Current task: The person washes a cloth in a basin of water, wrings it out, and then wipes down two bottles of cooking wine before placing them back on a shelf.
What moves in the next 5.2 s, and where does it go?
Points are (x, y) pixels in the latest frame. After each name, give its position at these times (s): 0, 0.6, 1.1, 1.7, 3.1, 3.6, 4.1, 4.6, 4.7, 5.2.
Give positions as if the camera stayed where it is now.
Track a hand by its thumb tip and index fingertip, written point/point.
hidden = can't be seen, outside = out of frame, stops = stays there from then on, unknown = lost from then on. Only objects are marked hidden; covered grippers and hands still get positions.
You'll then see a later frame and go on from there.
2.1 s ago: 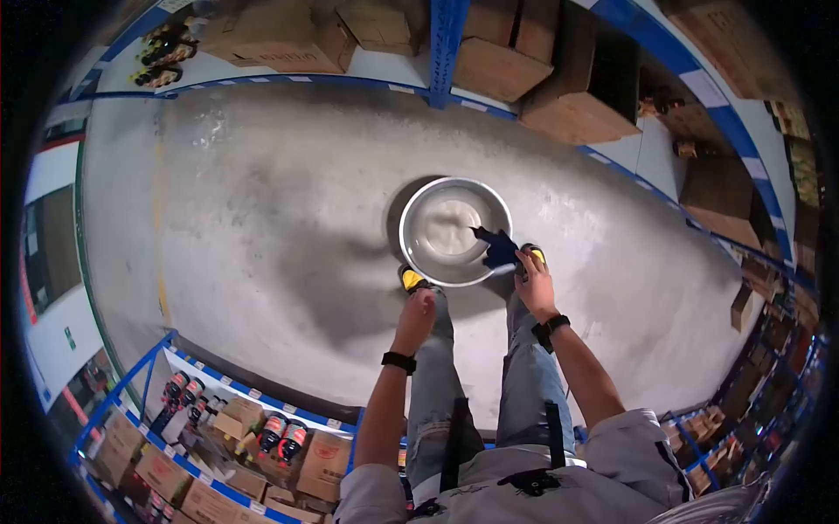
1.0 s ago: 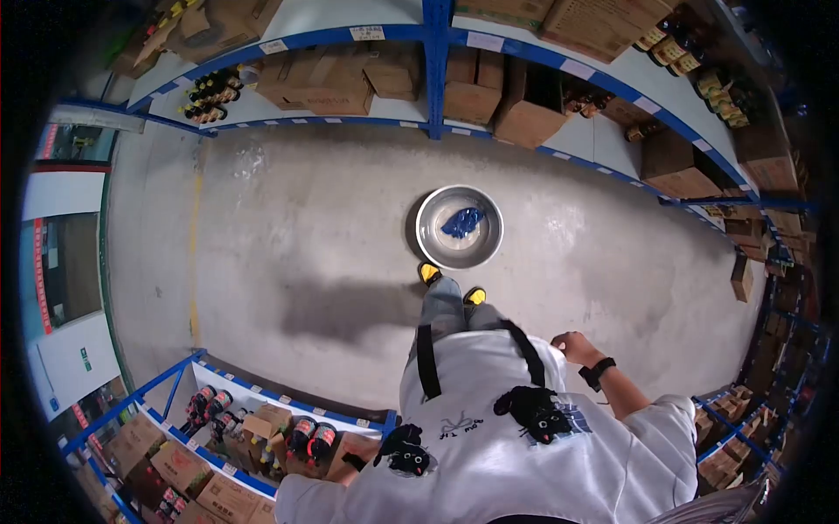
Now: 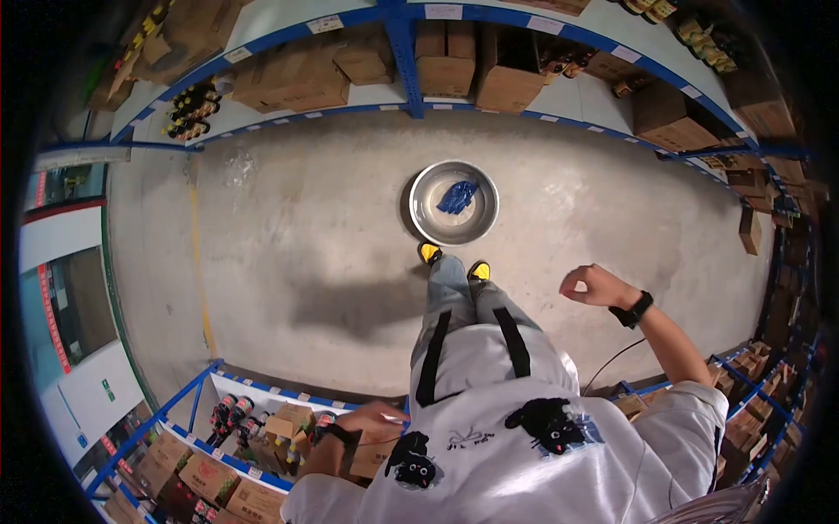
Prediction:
blue cloth: (458, 198) (458, 198) (458, 198) (458, 198) (458, 198) (454, 205) (451, 216) (450, 211) (448, 210) (457, 203)
left hand: (401, 429)/(409, 423) (399, 251)/(401, 249) (364, 277)/(367, 277) (395, 205)/(397, 203) (457, 215)/(460, 217) (453, 218)/(456, 219) (450, 201)/(443, 203) (448, 195)/(456, 201) (445, 195)/(452, 201) (436, 201)/(433, 201)
right hand: (572, 296)/(568, 294) (521, 281)/(518, 282) (475, 264)/(475, 259) (482, 221)/(485, 219) (447, 211)/(449, 199) (451, 222)/(454, 221) (456, 202)/(456, 202) (454, 208)/(456, 204) (453, 206)/(455, 203) (464, 217)/(471, 204)

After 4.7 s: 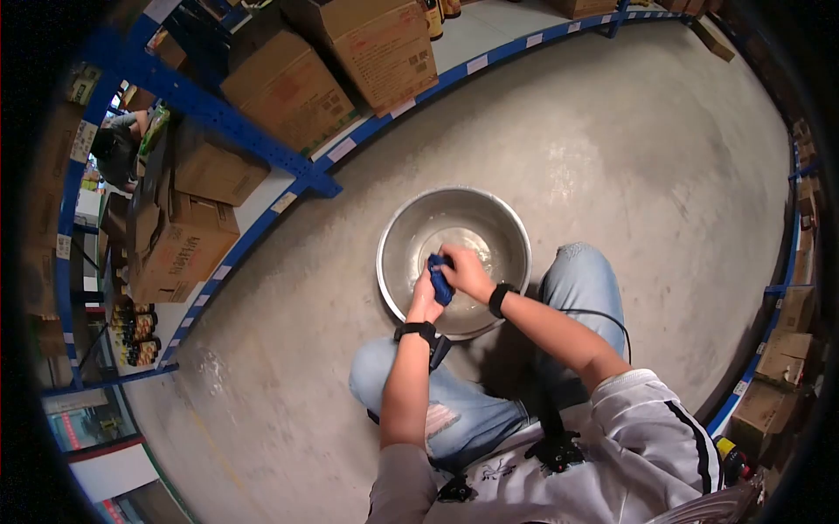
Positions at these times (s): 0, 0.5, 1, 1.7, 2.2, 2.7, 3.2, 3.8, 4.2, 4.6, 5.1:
blue cloth: (440, 279) (454, 259) (452, 274) (422, 281) (441, 280) (458, 274) (442, 288) (432, 282) (447, 280) (451, 271) (450, 274)
left hand: (427, 261)/(444, 260) (419, 280)/(421, 282) (424, 287)/(425, 288) (404, 273)/(428, 274) (426, 264)/(441, 265) (425, 279)/(427, 280) (424, 287)/(427, 289) (417, 272)/(439, 273) (438, 279)/(442, 277) (429, 284)/(425, 284) (422, 283)/(423, 283)
right hand: (445, 267)/(445, 259) (480, 272)/(477, 246) (478, 295)/(470, 288) (405, 302)/(414, 300) (442, 258)/(448, 259) (476, 276)/(472, 262) (447, 286)/(458, 288) (422, 292)/(428, 292) (446, 256)/(453, 263) (464, 273)/(469, 271) (473, 302)/(460, 288)

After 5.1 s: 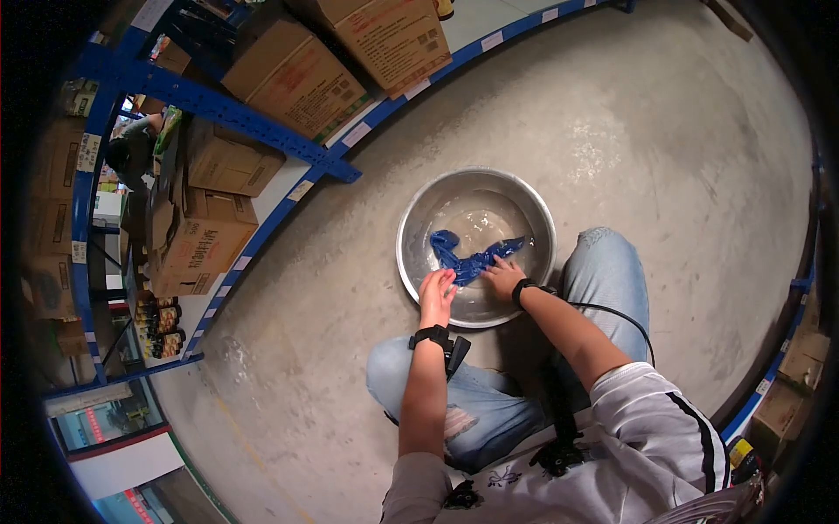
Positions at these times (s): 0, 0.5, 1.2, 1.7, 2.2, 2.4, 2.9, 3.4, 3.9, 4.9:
blue cloth: (472, 259) (465, 266) (467, 272) (452, 259) (505, 235) (491, 274) (491, 268) (446, 285) (476, 276) (458, 278)
left hand: (442, 270)/(444, 270) (445, 277)/(448, 278) (443, 279)/(448, 281) (421, 268)/(421, 270) (432, 269)/(428, 269) (432, 272)/(428, 270) (438, 276)/(436, 281) (431, 262)/(453, 264) (463, 255)/(476, 255) (443, 268)/(459, 270)
right hand: (497, 289)/(484, 274) (486, 290)/(497, 285) (474, 276)/(480, 276) (472, 241)/(481, 236) (506, 264)/(516, 244) (499, 273)/(496, 264) (504, 271)/(510, 256) (431, 286)/(439, 291) (476, 248)/(487, 257) (442, 299)/(446, 300)

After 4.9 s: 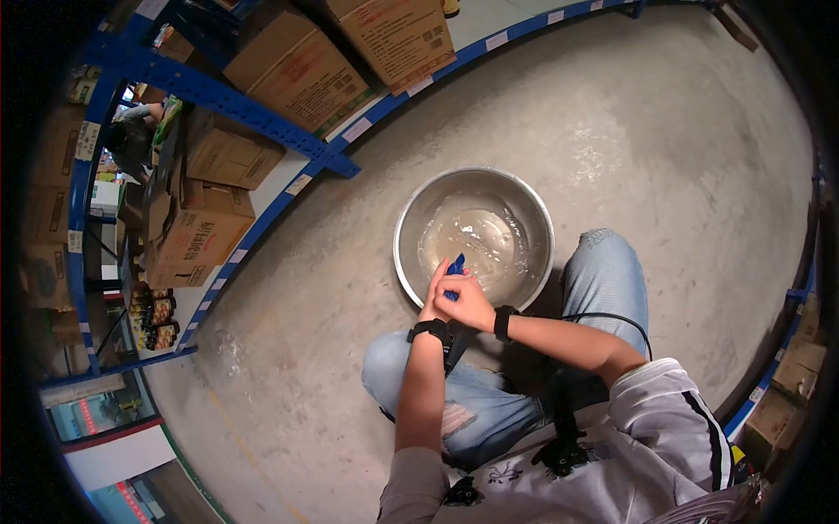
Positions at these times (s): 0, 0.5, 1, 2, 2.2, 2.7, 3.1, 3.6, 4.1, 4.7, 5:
blue cloth: (455, 276) (472, 280) (484, 264) (452, 270) (471, 283) (478, 271) (482, 276) (448, 280) (458, 285) stops
left hand: (441, 266)/(457, 269) (459, 257)/(477, 261) (444, 274)/(446, 274) (443, 266)/(458, 264) (460, 262)/(472, 263) (448, 279)/(450, 279) (449, 277)/(454, 274) (433, 261)/(454, 264) (433, 258)/(460, 268) (484, 293)/(478, 289) (485, 293)/(480, 291)
right hand: (438, 297)/(443, 299) (472, 247)/(480, 256) (505, 259)/(498, 245) (440, 286)/(451, 285) (464, 250)/(473, 257) (502, 267)/(500, 255) (507, 281)/(503, 267) (443, 292)/(446, 278) (446, 273)/(443, 271) (449, 272)/(446, 268) (450, 279)/(459, 278)

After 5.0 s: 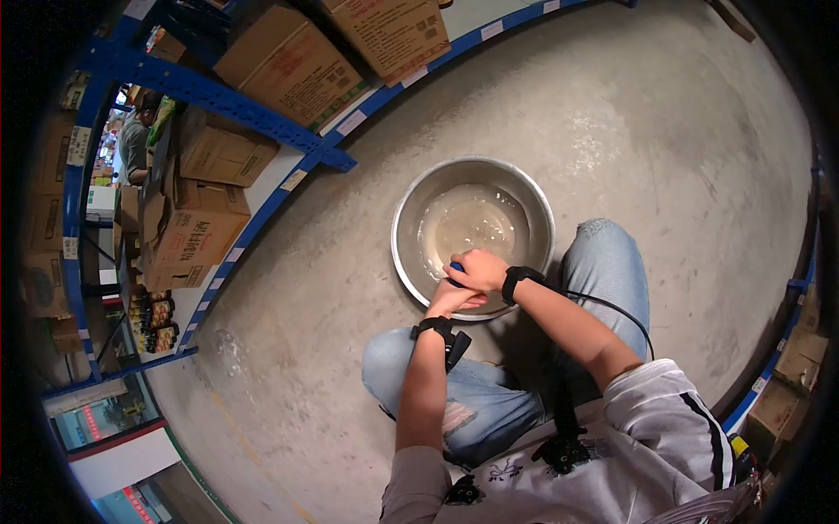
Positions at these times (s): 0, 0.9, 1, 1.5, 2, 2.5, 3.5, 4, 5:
blue cloth: (456, 272) (455, 267) (453, 266) (460, 263) (462, 262) (472, 271) (288, 504) hidden hidden
left hand: (486, 286)/(481, 284) (480, 275)/(470, 264) (481, 277)/(472, 268) (485, 280)/(474, 284) (468, 273)/(461, 272) (465, 277)/(461, 274) (267, 472)/(219, 458) unknown
right hand: (450, 272)/(459, 271) (450, 260)/(459, 251) (445, 263)/(448, 248) (475, 274)/(446, 271) (471, 264)/(469, 257) (487, 278)/(485, 276) outside/(304, 505) unknown

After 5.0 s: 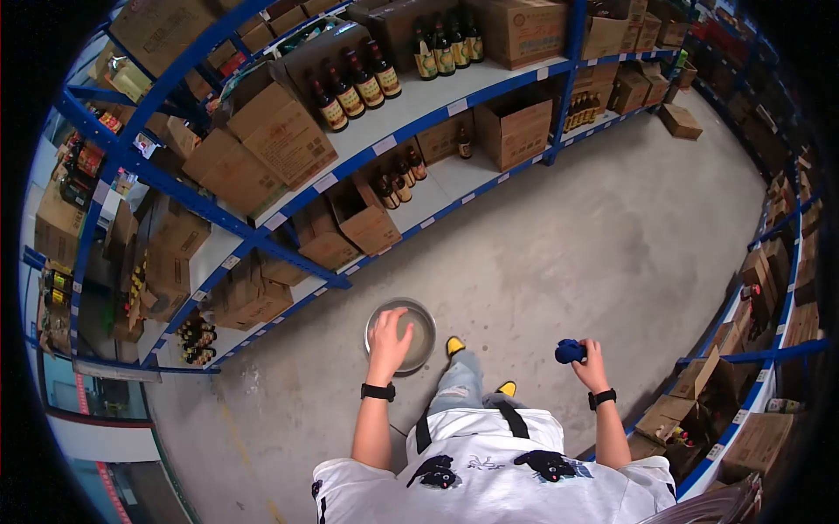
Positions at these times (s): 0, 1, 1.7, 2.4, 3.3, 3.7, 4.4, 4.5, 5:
blue cloth: (570, 351) (485, 256) (506, 248) (537, 242) (657, 228) (669, 127) (660, 51) (658, 38) (633, 22)
left hand: (413, 326)/(407, 311) (478, 260)/(472, 244) (505, 263)/(505, 246) (497, 210)/(497, 201) outside (604, 22)/(605, 10) (616, 26)/(612, 18) (615, 27)/(611, 19) (609, 13)/outside
right hand: (579, 362)/(582, 344) (507, 255)/(503, 239) (516, 250)/(514, 243) (558, 228)/(556, 231) (672, 217)/(664, 223) (685, 130)/(675, 125) (659, 59)/(657, 50) (655, 35)/(655, 32) (632, 19)/(626, 17)

